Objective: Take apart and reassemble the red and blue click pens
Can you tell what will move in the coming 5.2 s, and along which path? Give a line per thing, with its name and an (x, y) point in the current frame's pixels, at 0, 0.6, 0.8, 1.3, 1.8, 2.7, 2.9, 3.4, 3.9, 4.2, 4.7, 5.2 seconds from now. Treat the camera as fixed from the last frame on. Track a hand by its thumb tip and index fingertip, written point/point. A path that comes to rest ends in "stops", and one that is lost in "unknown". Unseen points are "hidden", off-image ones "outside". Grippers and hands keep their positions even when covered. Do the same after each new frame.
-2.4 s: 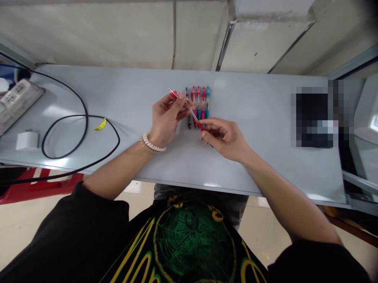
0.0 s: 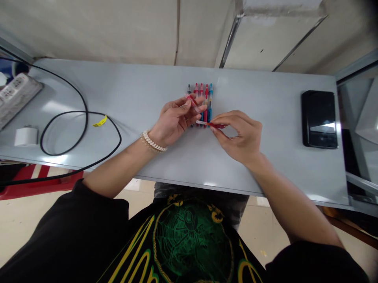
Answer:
red click pen: (211, 125) (213, 116) (212, 114) (211, 110) (210, 113) (206, 110) (207, 111) (206, 110) (206, 110) (206, 111) (205, 111) (203, 113)
left hand: (197, 97)/(197, 99) (190, 96)/(190, 94) (201, 102)/(195, 101) (198, 104)/(194, 100) (206, 106)/(199, 101) (199, 101)/(198, 97) (200, 102)/(198, 98) (203, 102)/(198, 99) (203, 102)/(198, 99) stops
right hand: (212, 126)/(210, 127) (216, 122)/(211, 119) (215, 119)/(215, 119) (221, 117)/(218, 113) (223, 107)/(220, 119) (223, 113)/(216, 115) (215, 120)/(217, 114) (213, 122)/(216, 116) (213, 121)/(214, 116) (216, 119)/(213, 126) (215, 120)/(212, 126) (213, 120)/(210, 134)

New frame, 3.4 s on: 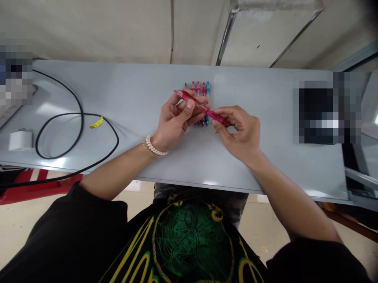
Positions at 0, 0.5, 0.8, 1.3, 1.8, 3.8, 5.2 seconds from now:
red click pen: (203, 108) (203, 109) (202, 109) (201, 109) (199, 112) (155, 87) (154, 95)
blue click pen: (208, 98) (208, 98) (208, 98) (208, 98) (208, 98) (209, 103) (198, 109)
left hand: (199, 100)/(194, 97) (199, 100)/(194, 98) (200, 100)/(194, 99) (198, 103)/(194, 102) (199, 103)/(195, 100) (168, 99)/(161, 91) (193, 92)/(183, 104)
right hand: (210, 121)/(213, 114) (209, 119)/(211, 114) (213, 118)/(211, 125) (212, 119)/(210, 125) (209, 118)/(208, 133) (208, 120)/(205, 121) (212, 119)/(202, 115)

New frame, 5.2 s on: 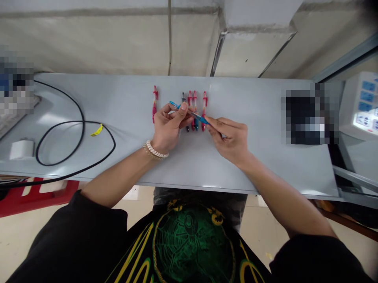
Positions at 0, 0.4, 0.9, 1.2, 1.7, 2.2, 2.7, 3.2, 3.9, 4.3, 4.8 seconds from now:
blue click pen: (196, 116) (197, 115) (196, 114) (196, 115) (195, 115) (205, 113) (209, 112) (213, 122) (233, 102) (235, 135) (207, 115)
left hand: (190, 101)/(182, 111) (190, 100)/(185, 107) (189, 97)/(183, 106) (189, 99)/(183, 108) (190, 100)/(184, 107) (164, 92)/(167, 97) (168, 92)/(170, 99) (169, 94)/(172, 100) stops
right hand: (208, 125)/(200, 121) (205, 125)/(206, 121) (206, 124)/(206, 121) (205, 125)/(207, 121) (206, 122)/(204, 120) (214, 118)/(214, 119) (218, 118)/(219, 116) (222, 129)/(227, 121) (229, 122)/(222, 112) (216, 137)/(224, 127) (210, 123)/(211, 119)

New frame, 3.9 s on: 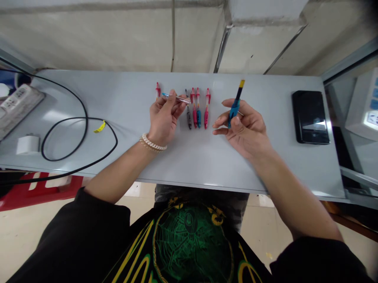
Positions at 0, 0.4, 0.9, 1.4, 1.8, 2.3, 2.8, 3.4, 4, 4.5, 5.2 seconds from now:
blue click pen: (237, 98) (239, 132) (209, 112) (204, 112) (201, 113) (202, 113) (200, 111) (198, 111) (200, 112) (195, 115) (149, 104)
left hand: (173, 90)/(177, 97) (173, 90)/(177, 97) (173, 91)/(177, 97) (174, 91)/(178, 98) (191, 97)/(188, 105) (193, 103)/(190, 107) (193, 100)/(188, 104) (191, 100)/(188, 104) (194, 100)/(188, 104) (195, 97)/(186, 102) (148, 94)/(146, 92)
right hand: (232, 118)/(226, 108) (220, 134)/(228, 124) (213, 120)/(214, 116) (211, 122)/(211, 119) (209, 123)/(208, 120) (218, 115)/(214, 123) (211, 121)/(214, 122) (210, 121)/(213, 121) (212, 120)/(213, 125) (206, 125)/(209, 138) (209, 123)/(209, 124)

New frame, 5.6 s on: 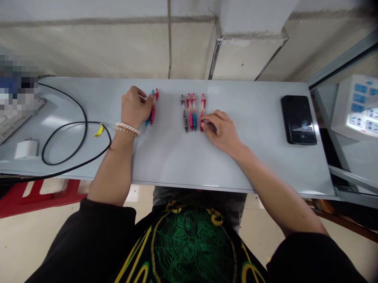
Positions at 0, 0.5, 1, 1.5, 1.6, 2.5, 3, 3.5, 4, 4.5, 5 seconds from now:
red click pen: (203, 112) (207, 111) (209, 109) (191, 114) (192, 114) (192, 113) (192, 114) (191, 114) (197, 113) (209, 107) (212, 116)
left hand: (153, 97)/(145, 98) (154, 91)/(143, 97) (180, 97)/(173, 99) (192, 102)/(187, 109) (193, 103)/(187, 109) (187, 99)/(184, 107) (185, 99)/(184, 106) (187, 101)/(186, 107) (164, 88)/(168, 95) (172, 90)/(175, 98) (175, 90)/(176, 100)
right hand: (203, 124)/(199, 121) (203, 124)/(200, 126) (208, 120)/(213, 119) (204, 121)/(203, 134) (204, 120)/(201, 130) (201, 124)/(201, 117) (200, 126)/(203, 119) (201, 123)/(200, 117) (205, 121)/(206, 119) (216, 114)/(212, 123) (208, 127)/(208, 119)

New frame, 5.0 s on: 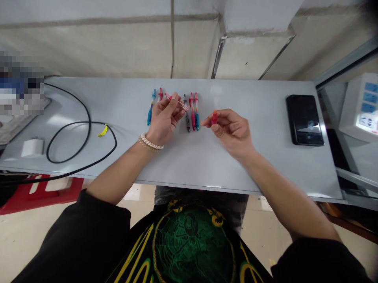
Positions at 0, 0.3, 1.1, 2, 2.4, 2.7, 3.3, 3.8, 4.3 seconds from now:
red click pen: (215, 116) (218, 135) (200, 117) (198, 116) stops
left hand: (177, 90)/(179, 99) (177, 90)/(178, 98) (176, 91)/(178, 99) (194, 105)/(191, 110) (190, 101)/(188, 107) (192, 101)/(189, 109) stops
right hand: (211, 127)/(210, 119) (206, 134)/(214, 131) (206, 123)/(202, 124) (212, 119)/(209, 120) (208, 123)/(210, 121) (206, 125)/(210, 124) (207, 124)/(209, 123) (206, 124)/(210, 125) (206, 124)/(209, 132)

